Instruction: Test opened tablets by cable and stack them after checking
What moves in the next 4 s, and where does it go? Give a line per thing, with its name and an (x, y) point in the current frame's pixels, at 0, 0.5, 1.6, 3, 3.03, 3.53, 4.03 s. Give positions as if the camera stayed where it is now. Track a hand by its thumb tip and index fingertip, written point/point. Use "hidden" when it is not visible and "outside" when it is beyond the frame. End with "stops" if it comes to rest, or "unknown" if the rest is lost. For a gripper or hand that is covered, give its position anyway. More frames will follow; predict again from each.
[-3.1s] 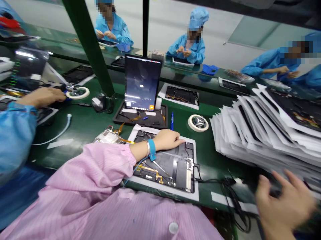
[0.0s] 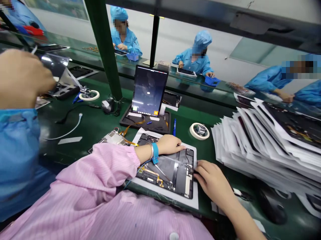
opened tablet on white sheet: (166, 168) (166, 168) (166, 168) (156, 163) (156, 163) (155, 162) (163, 101)
blue pen: (175, 127) hidden (213, 164) (173, 129) stops
left hand: (187, 148)/(178, 149) (182, 125)/(181, 122) (155, 156)/(148, 153) (156, 137)/(156, 138) (156, 136)/(156, 138) (149, 110)/(149, 111) (154, 117)/(154, 118)
right hand: (196, 171)/(192, 170) (183, 132)/(181, 129) (194, 158)/(196, 162) (172, 142)/(176, 138) (171, 142)/(175, 139) (170, 140)/(173, 140) unknown

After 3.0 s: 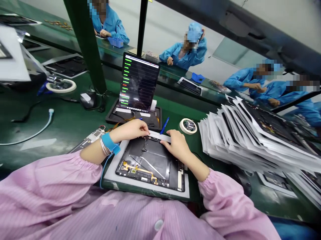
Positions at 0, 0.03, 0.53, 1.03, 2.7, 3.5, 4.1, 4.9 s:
opened tablet on white sheet: (151, 162) (151, 162) (150, 161) (157, 96) stops
opened tablet on white sheet: (271, 127) (271, 127) (271, 127) (271, 127) (240, 165) (153, 163) (157, 164) (157, 164)
left hand: (149, 134)/(148, 135) (149, 134)/(148, 135) (141, 105)/(141, 106) (146, 113)/(146, 115) (195, 153)/(195, 152) (146, 143)/(146, 143) (141, 148)/(142, 150) (144, 147)/(142, 150)

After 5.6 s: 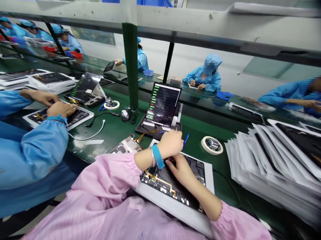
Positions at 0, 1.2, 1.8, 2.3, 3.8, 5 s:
left hand: (181, 140)/(180, 136) (192, 162)/(185, 161) (194, 160)/(186, 161) (192, 160)/(186, 162) (148, 120)/(146, 117) (157, 122)/(157, 112)
right hand: (168, 161)/(166, 158) (216, 196)/(210, 192) (211, 196)/(207, 190) (218, 196)/(214, 194) (213, 197)/(211, 191) unknown

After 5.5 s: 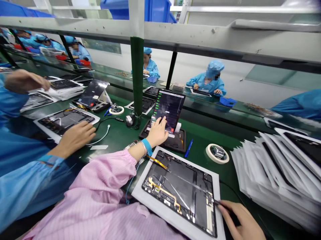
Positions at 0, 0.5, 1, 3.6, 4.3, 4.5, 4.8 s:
black USB test cable: (219, 203) (221, 205) (226, 215) stops
thin black plug cable: hidden hidden hidden (223, 211) (237, 205) (223, 206) (219, 205)
left hand: (166, 131)/(167, 120) (176, 135)/(178, 128) (199, 169)/(190, 170) (197, 168)/(189, 168) (197, 168)/(187, 169) stops
right hand: (220, 210)/(220, 204) (220, 210)/(218, 203) (222, 211)/(216, 209) unknown

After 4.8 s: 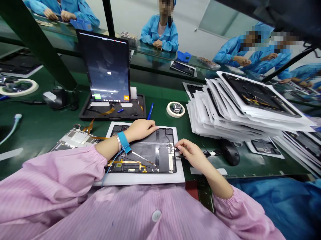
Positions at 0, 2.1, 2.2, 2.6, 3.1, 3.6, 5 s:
blue pen: (150, 111) (150, 111) (150, 111) (150, 111) (150, 111) (150, 111) (185, 133)
left hand: (159, 127)/(151, 131) (160, 126)/(154, 128) (160, 126)/(154, 128) (160, 126)/(154, 129) (160, 126)/(154, 128) (158, 120)/(152, 119) (129, 143)/(125, 143)

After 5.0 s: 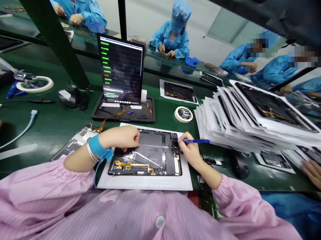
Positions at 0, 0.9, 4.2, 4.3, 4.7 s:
opened tablet on white sheet: (268, 107) (268, 107) (197, 93) (173, 128) (152, 152)
blue pen: (195, 141) (166, 114) stops
left hand: (138, 146)/(134, 147) (133, 142)/(135, 144) unknown
right hand: (179, 139)/(181, 143) (183, 112)/(186, 106) (240, 103)/(238, 98) (213, 132)/(211, 126) (178, 148)/(179, 144)

